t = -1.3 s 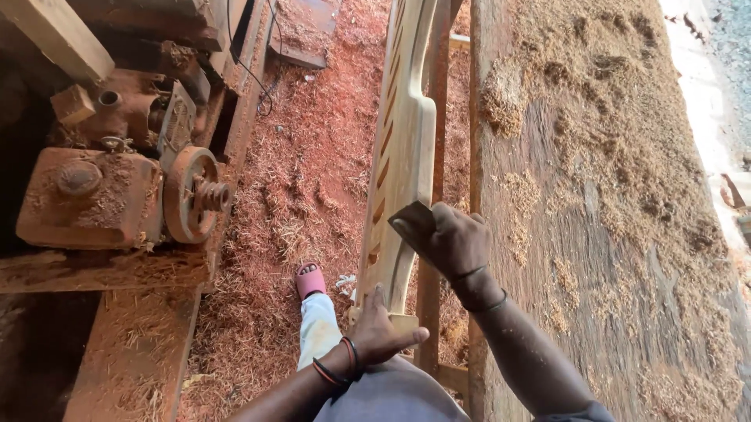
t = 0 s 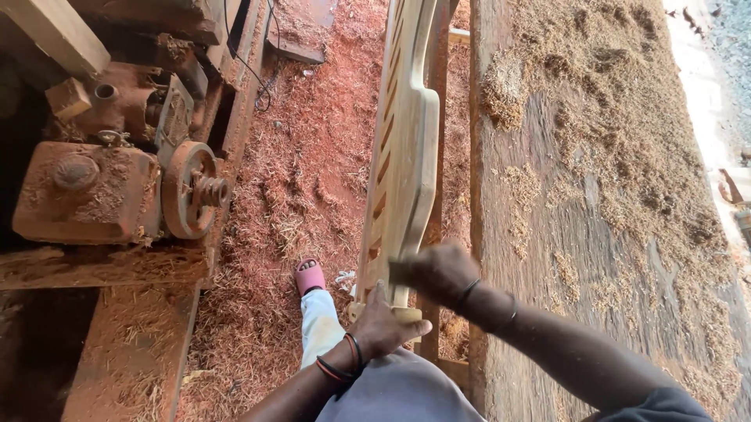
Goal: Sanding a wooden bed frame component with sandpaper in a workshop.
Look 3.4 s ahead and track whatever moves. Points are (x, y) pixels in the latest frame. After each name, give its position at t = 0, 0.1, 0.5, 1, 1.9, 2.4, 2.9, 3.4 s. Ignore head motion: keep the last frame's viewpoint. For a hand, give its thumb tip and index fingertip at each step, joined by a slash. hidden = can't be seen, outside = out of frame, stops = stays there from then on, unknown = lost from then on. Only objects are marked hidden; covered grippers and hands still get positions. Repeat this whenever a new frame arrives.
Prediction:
sandpaper sheet: (401, 272) (404, 279) (411, 274) (427, 250) (432, 222) (438, 198) (442, 200) (442, 224)
left hand: (430, 326)/(380, 287) (428, 327)/(393, 295) (427, 329)/(387, 290) (430, 334)/(389, 295) (432, 333)/(377, 288) stops
right hand: (405, 263)/(420, 263) (403, 274)/(418, 267) (405, 271)/(418, 261) (405, 245)/(413, 239) (424, 200)/(434, 198) (436, 170)/(438, 178) (435, 173)/(438, 179) (435, 187)/(439, 196)

